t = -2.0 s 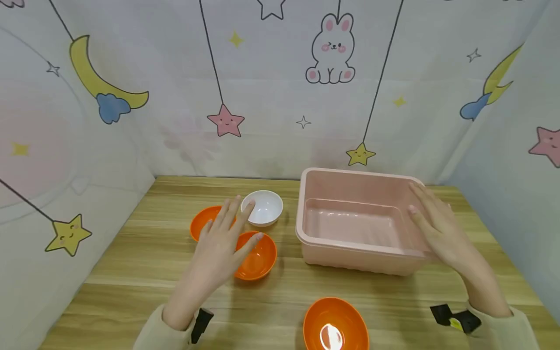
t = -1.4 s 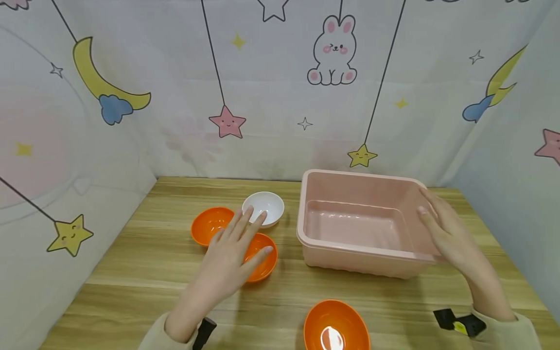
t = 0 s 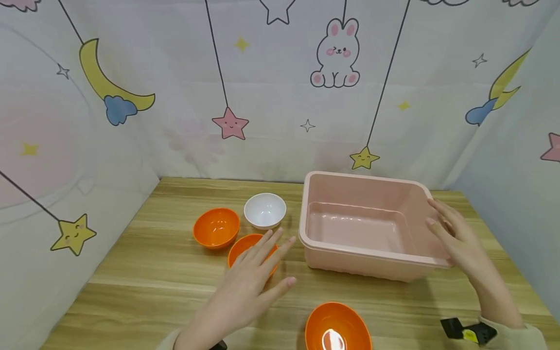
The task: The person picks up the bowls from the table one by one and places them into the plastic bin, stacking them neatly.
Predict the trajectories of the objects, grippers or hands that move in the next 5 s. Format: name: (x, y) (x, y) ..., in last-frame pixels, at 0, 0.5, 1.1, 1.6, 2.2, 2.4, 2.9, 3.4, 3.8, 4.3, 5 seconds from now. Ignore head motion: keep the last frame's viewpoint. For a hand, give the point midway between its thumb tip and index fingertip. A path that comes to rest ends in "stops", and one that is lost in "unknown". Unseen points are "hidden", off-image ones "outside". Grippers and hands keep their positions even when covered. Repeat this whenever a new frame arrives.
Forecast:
left hand: (290, 257) (301, 270) (312, 278) (316, 284) (324, 300) (326, 303) unknown
right hand: (422, 208) (425, 210) (430, 214) (430, 216) (431, 220) (432, 221) stops

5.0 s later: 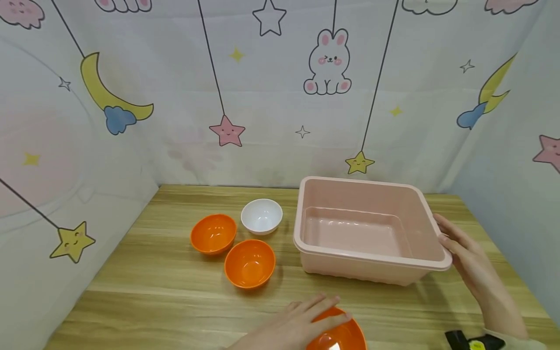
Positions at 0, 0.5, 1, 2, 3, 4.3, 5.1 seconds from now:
orange plastic bowl: (334, 336) (334, 336) (334, 336) (334, 336) (336, 339) (344, 321) (350, 302)
left hand: (336, 333) (334, 336) (338, 340) outside (348, 345) (353, 328) (357, 308)

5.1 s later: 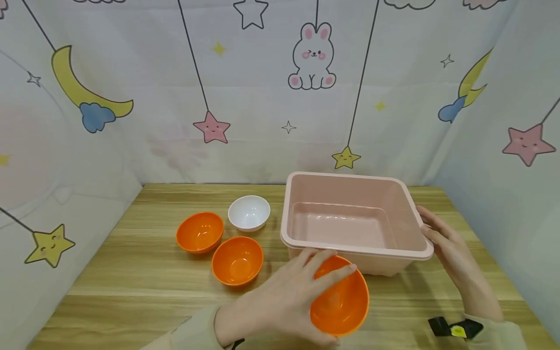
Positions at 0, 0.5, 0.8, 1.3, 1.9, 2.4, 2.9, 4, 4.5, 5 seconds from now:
orange plastic bowl: (335, 296) (337, 279) (338, 269) (346, 254) (355, 238) (356, 225) (362, 211) (377, 198) (381, 197) (383, 198)
left hand: (341, 301) (343, 284) (343, 274) (351, 260) (361, 243) (361, 230) (366, 217) (379, 203) (383, 203) (384, 206)

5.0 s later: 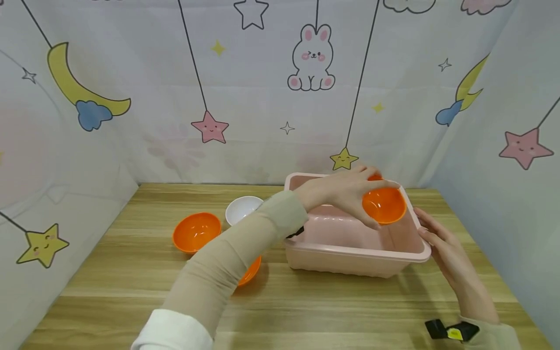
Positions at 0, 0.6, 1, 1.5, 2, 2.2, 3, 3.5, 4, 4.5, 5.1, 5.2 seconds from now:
orange plastic bowl: (382, 199) (380, 202) (381, 206) (377, 207) (369, 211) (367, 210) (370, 220) (365, 223) (366, 225) (365, 228) stops
left hand: (382, 208) (382, 211) (382, 213) (379, 215) (371, 216) (369, 216) (374, 225) (370, 227) (369, 231) stops

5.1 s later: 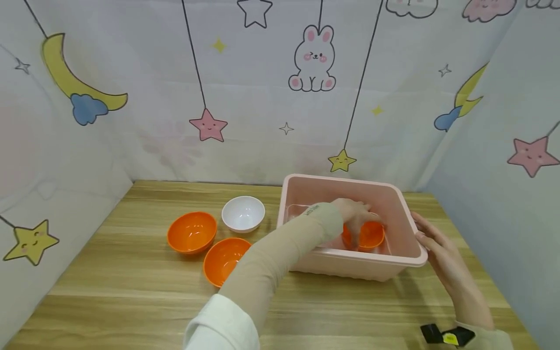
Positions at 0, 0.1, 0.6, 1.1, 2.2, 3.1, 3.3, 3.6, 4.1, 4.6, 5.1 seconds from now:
left hand: (365, 236) (364, 236) (368, 230) (379, 219) (381, 207) (380, 212) (378, 214) (374, 217) (371, 219) (364, 220) (351, 225)

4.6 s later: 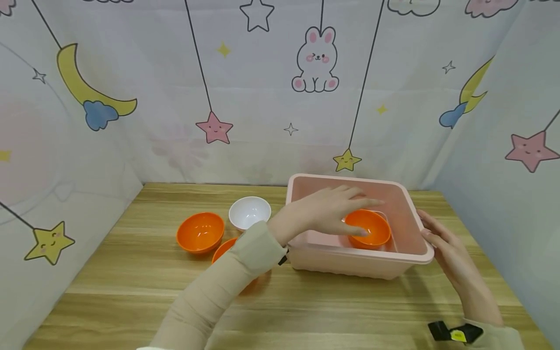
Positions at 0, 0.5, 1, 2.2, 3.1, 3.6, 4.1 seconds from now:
left hand: (368, 218) (356, 223) (346, 226) (324, 232) (304, 232) (292, 234) (282, 237)

